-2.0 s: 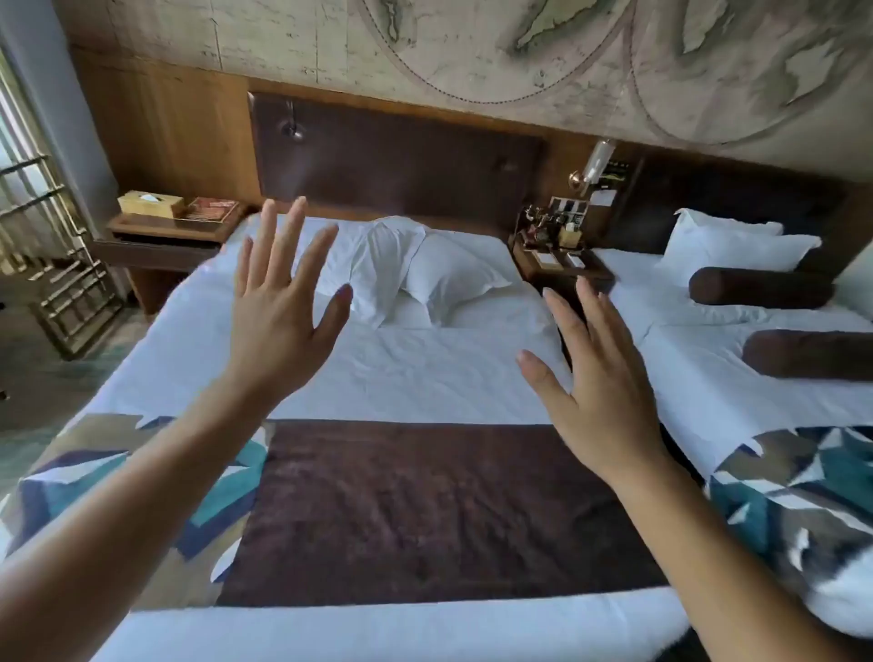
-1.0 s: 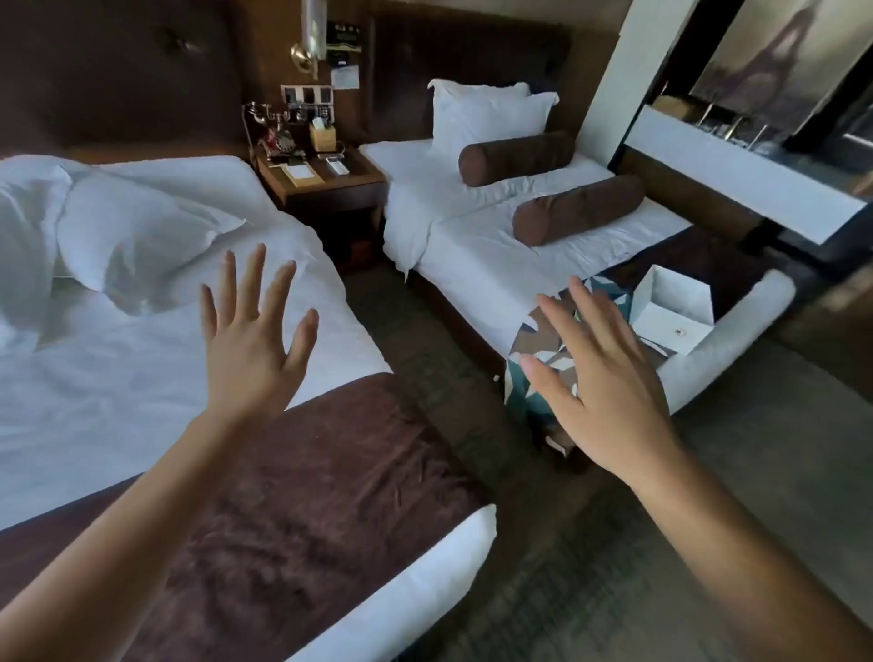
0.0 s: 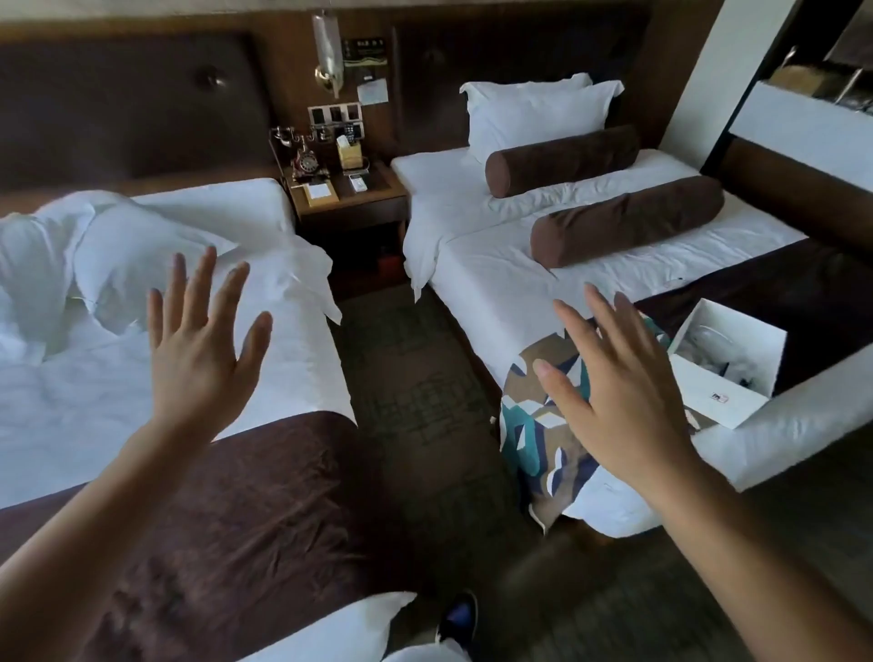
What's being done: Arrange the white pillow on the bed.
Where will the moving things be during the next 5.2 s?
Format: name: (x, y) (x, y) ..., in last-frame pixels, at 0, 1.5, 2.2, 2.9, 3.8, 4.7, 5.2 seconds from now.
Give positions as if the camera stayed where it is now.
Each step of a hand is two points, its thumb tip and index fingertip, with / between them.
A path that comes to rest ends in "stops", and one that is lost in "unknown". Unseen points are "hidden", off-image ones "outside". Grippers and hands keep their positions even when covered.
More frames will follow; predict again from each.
left hand: (259, 312)/(235, 266) (270, 137)/(236, 117) (231, 90)/(206, 73) (192, 95)/(164, 84) (132, 153)/(104, 164) (103, 255)/(102, 283) (110, 267)/(108, 296)
right hand: (541, 363)/(561, 307) (408, 117)/(398, 99) (354, 76)/(350, 65) (259, 68)/(248, 62) (170, 113)/(154, 110) (166, 222)/(155, 218) (175, 234)/(174, 225)

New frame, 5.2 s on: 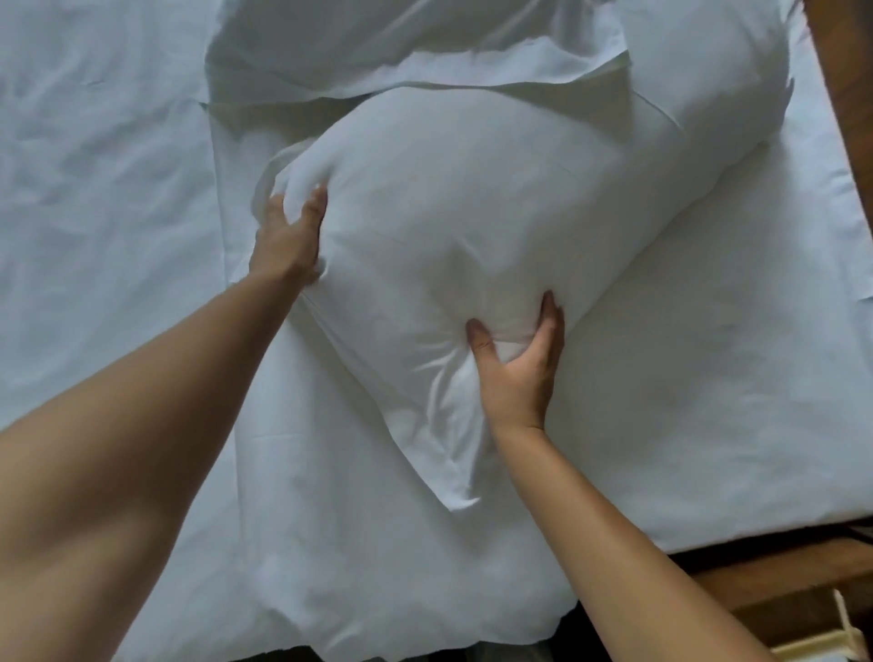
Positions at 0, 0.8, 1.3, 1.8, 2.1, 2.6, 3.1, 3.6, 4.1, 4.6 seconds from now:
white pillow: (525, 198) (535, 196) (562, 226) (594, 232) (665, 220) (729, 215) (723, 220) (751, 292) (842, 390) (865, 368)
left hand: (316, 182)/(280, 189) (315, 143)/(282, 173) (388, 222)/(373, 249) (494, 274)/(448, 247) (655, 356)/(631, 315) (839, 389)/(722, 306) (755, 394)/(709, 351) outside/(861, 548) outside outside
right hand: (471, 322)/(546, 297) (523, 323)/(548, 323) (605, 368)/(614, 363) (593, 445)/(677, 370) (625, 456)/(741, 341) (756, 435)/(793, 371) (693, 466)/(733, 405) (773, 642)/(810, 565) outside outside

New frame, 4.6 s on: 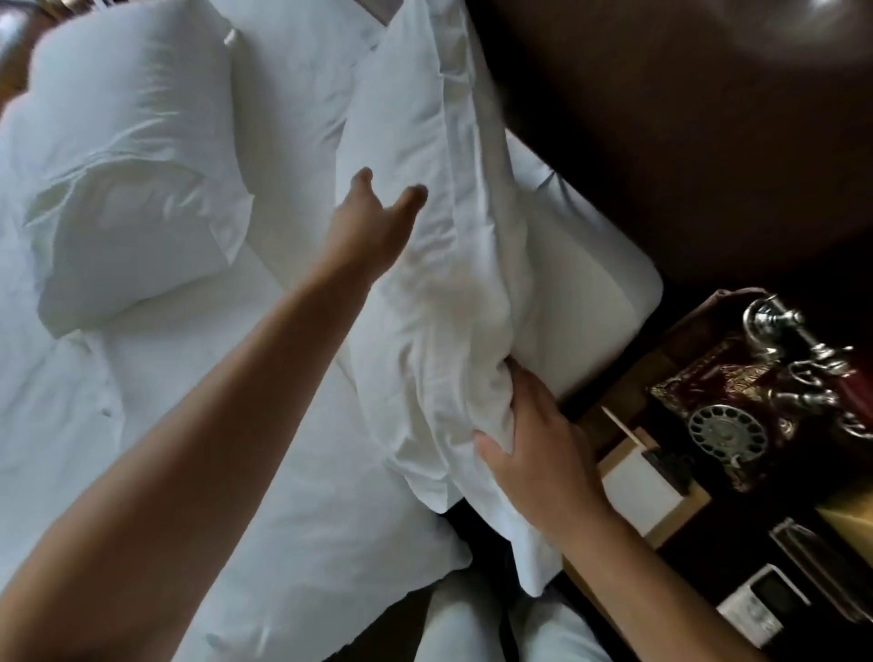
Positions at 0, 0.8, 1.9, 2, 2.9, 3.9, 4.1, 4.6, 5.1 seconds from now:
white pillow: (430, 259) (410, 258) (438, 237) (446, 234) (486, 214) (520, 224) (519, 223) (521, 222) (541, 243)
left hand: (420, 186)/(367, 170) (372, 212)/(348, 216) (399, 209)/(395, 224) (412, 212)/(408, 231) (480, 82)/(469, 103) (585, 202)/(570, 129) (580, 201)/(593, 131) (585, 187)/(587, 139) (632, 108)/(640, 55)
right hand: (471, 427)/(504, 352) (410, 400)/(434, 329) (601, 323)/(588, 279) (603, 327)/(597, 283) (696, 220)/(728, 222) (801, 304)/(859, 258) (790, 309)/(828, 340) (819, 281)/(860, 274) outside

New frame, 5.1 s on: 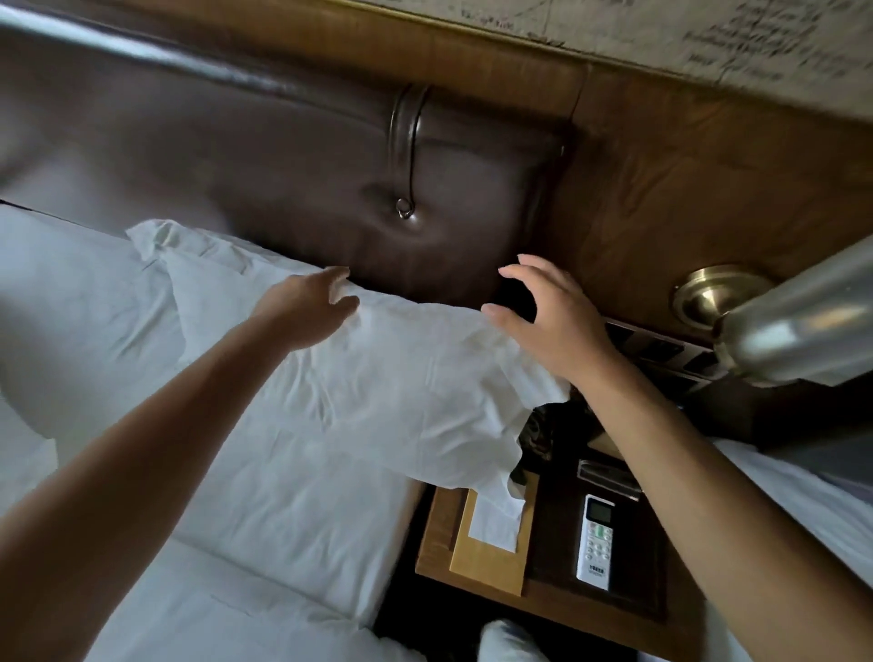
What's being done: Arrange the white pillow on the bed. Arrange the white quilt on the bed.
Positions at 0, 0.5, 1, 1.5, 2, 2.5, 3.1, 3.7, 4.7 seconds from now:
left hand: (351, 294)/(345, 267) (299, 195)/(240, 17) unknown
right hand: (488, 305)/(502, 270) (585, 124)/outside unknown

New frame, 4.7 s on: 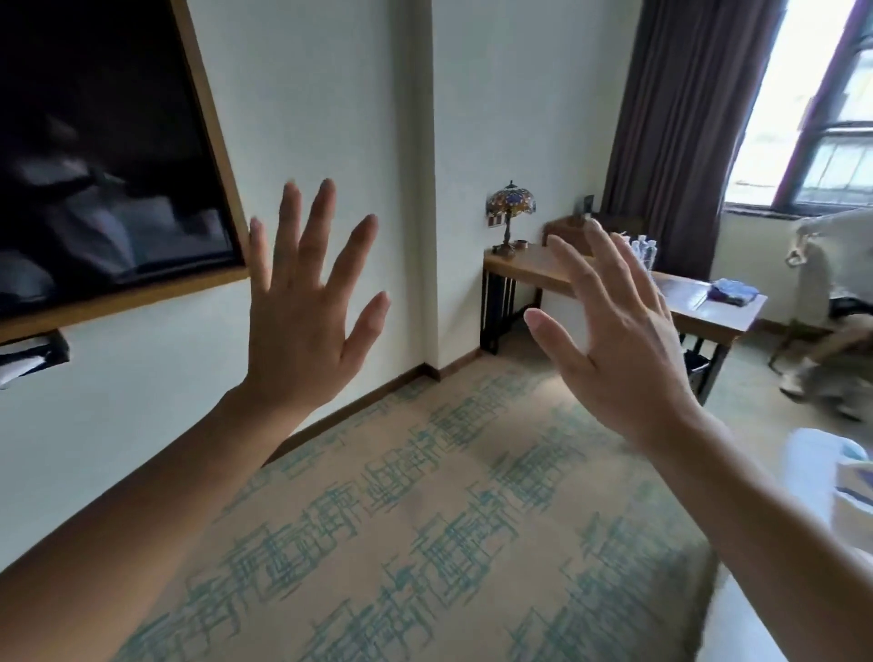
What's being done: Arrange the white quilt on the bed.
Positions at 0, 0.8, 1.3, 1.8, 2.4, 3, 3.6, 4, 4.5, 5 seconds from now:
left hand: (380, 283)/(364, 209) (590, 202)/(593, 169) (718, 192)/(726, 161) (810, 200)/(821, 175) outside outside outside outside outside outside
right hand: (539, 308)/(561, 236) (670, 233)/(698, 201) (809, 209)/(844, 181) outside outside outside outside outside outside outside

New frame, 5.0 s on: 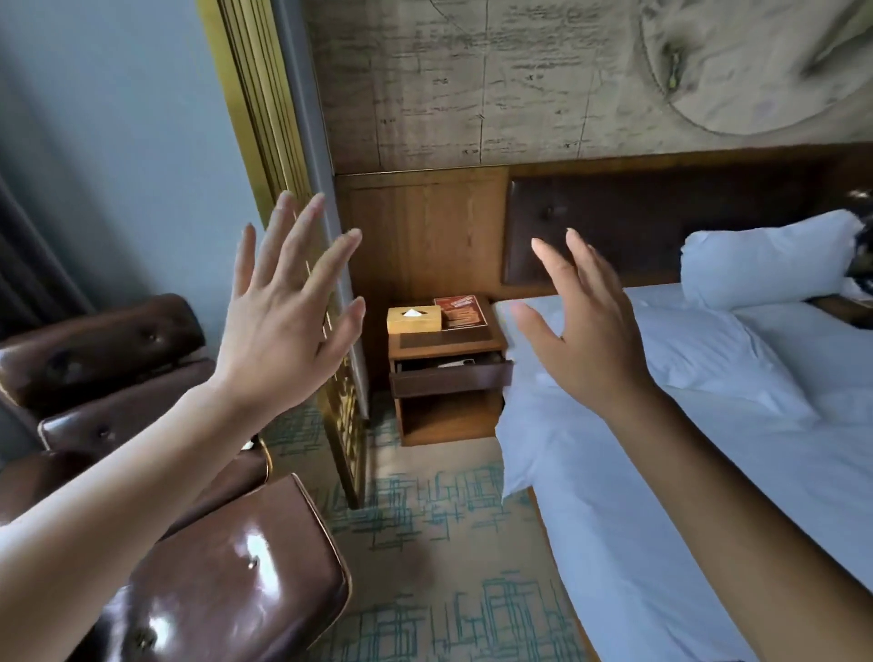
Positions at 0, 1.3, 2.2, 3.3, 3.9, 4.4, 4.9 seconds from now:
white pillow: (696, 355) (696, 355) (696, 355) (696, 355) (614, 328) (623, 309) (636, 303)
left hand: (360, 296)/(350, 230) (540, 179)/(547, 156) (578, 193)/(588, 180) (593, 323)/(602, 322) (582, 347)/(596, 335) (591, 334)/(603, 317) (580, 314)/(600, 309)
right hand: (523, 299)/(541, 241) (623, 192)/(650, 167) (634, 211)/(663, 203) (623, 358)/(644, 373) (625, 340)/(622, 361) (630, 318)/(625, 327) (648, 311)/(646, 335)

